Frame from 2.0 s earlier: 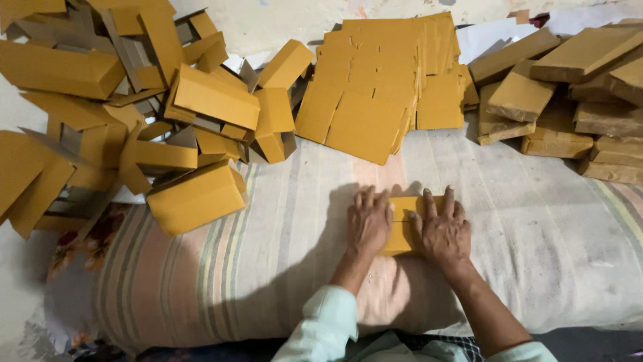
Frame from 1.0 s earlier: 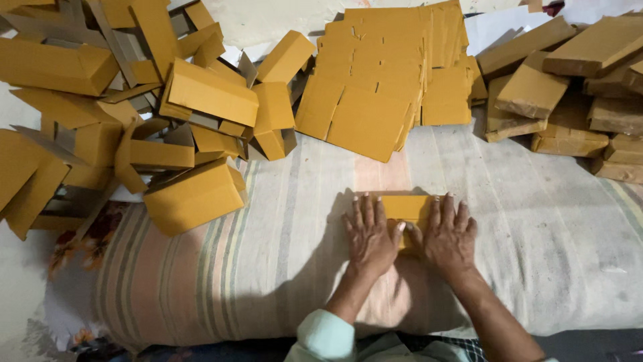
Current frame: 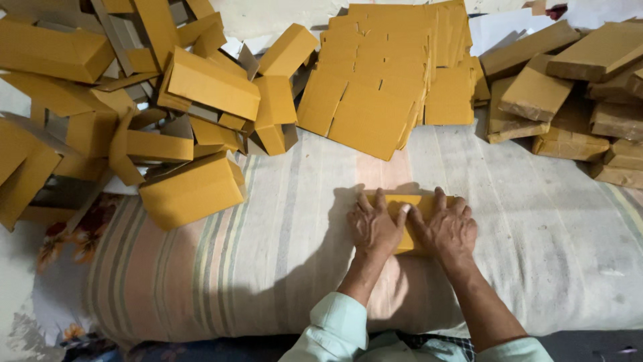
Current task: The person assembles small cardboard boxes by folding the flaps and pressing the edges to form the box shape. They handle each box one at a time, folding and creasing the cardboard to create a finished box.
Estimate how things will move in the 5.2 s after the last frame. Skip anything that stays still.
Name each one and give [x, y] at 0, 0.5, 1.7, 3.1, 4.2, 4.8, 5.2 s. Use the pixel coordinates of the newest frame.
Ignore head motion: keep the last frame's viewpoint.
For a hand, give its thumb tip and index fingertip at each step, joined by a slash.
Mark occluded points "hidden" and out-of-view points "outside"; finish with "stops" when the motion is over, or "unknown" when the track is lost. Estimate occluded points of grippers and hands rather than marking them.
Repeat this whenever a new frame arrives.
small yellow cardboard box: [407, 222] [407, 223] [406, 223] [407, 226] [406, 224] [414, 220] [351, 197]
left hand: [399, 208]/[375, 190] [386, 202]/[376, 195] [388, 204]/[375, 194] [400, 203]/[392, 195] [387, 202]/[372, 191] [371, 214]/[363, 197] [319, 215]/[329, 205]
right hand: [415, 209]/[441, 193] [428, 205]/[438, 200] [413, 208]/[438, 196] [408, 201]/[421, 189] [422, 200]/[429, 197] [445, 234]/[459, 205] [390, 206]/[403, 187]

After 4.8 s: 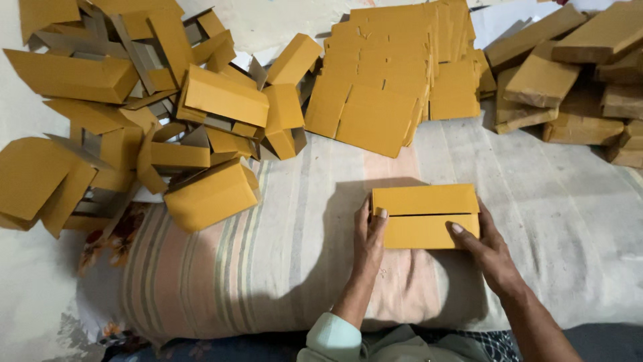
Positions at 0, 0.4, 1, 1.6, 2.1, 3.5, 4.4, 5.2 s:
small yellow cardboard box: [425, 215] [361, 196] hidden hidden hidden hidden hidden hidden
small yellow cardboard box: [365, 111] [365, 111] [365, 111] [357, 112] [369, 115] [416, 204] [421, 195] [411, 198]
left hand: [381, 211]/[374, 195] [331, 215]/[341, 204] [381, 221]/[368, 208] [391, 221]/[375, 208] [388, 213]/[369, 201] [359, 189]/[330, 177] [380, 234]/[345, 188] [375, 194]/[352, 174]
right hand: [457, 227]/[471, 198] [400, 202]/[413, 183] [339, 235]/[331, 211] [390, 155]/[396, 98] [411, 129]/[417, 113] [469, 183]/[475, 186] [480, 184]/[485, 158] [452, 191]/[470, 163]

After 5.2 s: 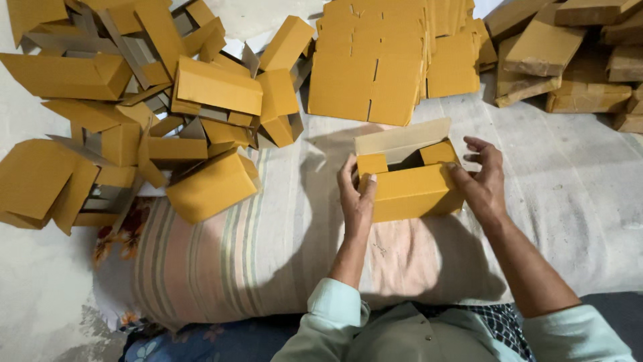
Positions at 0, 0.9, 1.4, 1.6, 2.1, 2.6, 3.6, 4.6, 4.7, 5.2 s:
left hand: [374, 176]/[351, 158] [378, 187]/[374, 167] [400, 163]/[386, 151] [412, 154]/[402, 154] [385, 152]/[378, 157] [392, 152]/[386, 160] [407, 190]/[402, 155] [407, 187]/[398, 159] [404, 185]/[395, 159] [400, 157]/[394, 149]
right hand: [452, 169]/[470, 140] [373, 184]/[376, 154] [423, 160]/[434, 146] [425, 158]/[442, 150] [420, 150]/[433, 150] [424, 151]/[434, 153] [411, 204]/[407, 158] [413, 176]/[416, 150] [409, 173]/[413, 150] [408, 149]/[417, 151]

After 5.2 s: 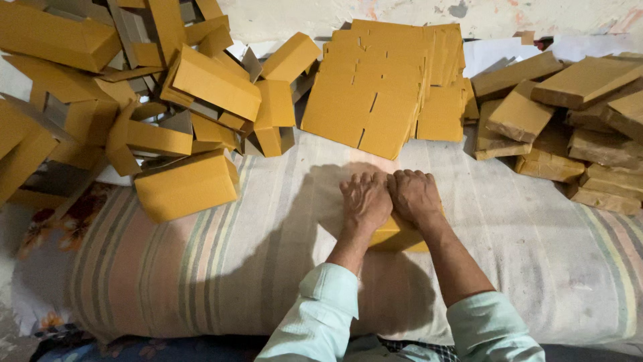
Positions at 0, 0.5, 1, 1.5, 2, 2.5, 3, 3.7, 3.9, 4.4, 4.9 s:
left hand: [383, 188]/[378, 179] [382, 183]/[381, 183] [382, 185]/[377, 182] [379, 185]/[377, 186] [380, 189]/[383, 182] [370, 181]/[364, 182] [391, 251]/[382, 200] [386, 243]/[371, 199] [395, 238]/[394, 202] [391, 231]/[388, 206] [386, 201]/[374, 179]
right hand: [390, 181]/[397, 185] [393, 186]/[400, 188] [393, 185]/[397, 186] [395, 181]/[402, 188] [397, 185]/[398, 186] [416, 184]/[423, 181] [416, 200]/[422, 183] [410, 242]/[411, 201] [401, 237]/[399, 206] [406, 234]/[397, 207] [397, 208]/[401, 190]

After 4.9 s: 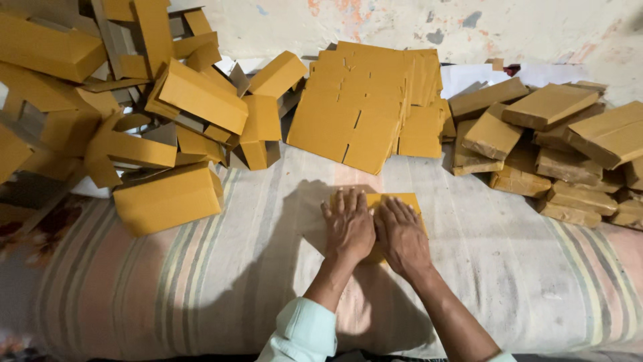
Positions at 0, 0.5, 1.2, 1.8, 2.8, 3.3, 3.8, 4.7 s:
left hand: [369, 214]/[358, 193] [363, 195]/[358, 195] [360, 211]/[353, 190] [366, 231]/[356, 209] [369, 208]/[357, 195] [364, 205]/[348, 194] [361, 211]/[349, 196] [371, 211]/[344, 189]
right hand: [380, 222]/[384, 204] [372, 196]/[375, 194] [406, 217]/[411, 200] [389, 230]/[396, 205] [378, 203]/[387, 185] [389, 205]/[407, 193] [394, 203]/[407, 193] [389, 211]/[412, 193]

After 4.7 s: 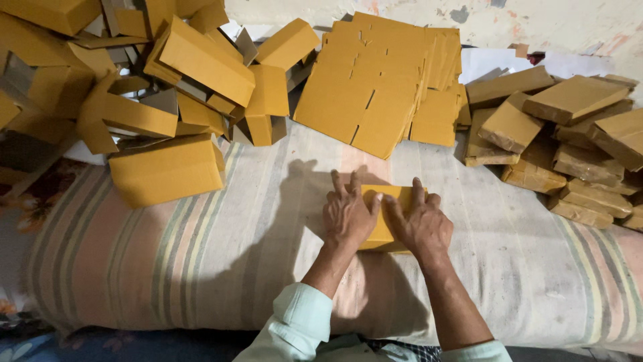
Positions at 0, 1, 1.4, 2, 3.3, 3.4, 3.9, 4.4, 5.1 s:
left hand: [377, 197]/[350, 173] [365, 196]/[348, 177] [364, 198]/[349, 180] [371, 202]/[349, 178] [364, 197]/[351, 176] [365, 199]/[350, 182] [367, 199]/[350, 180] [363, 199]/[351, 178] [368, 200]/[350, 178]

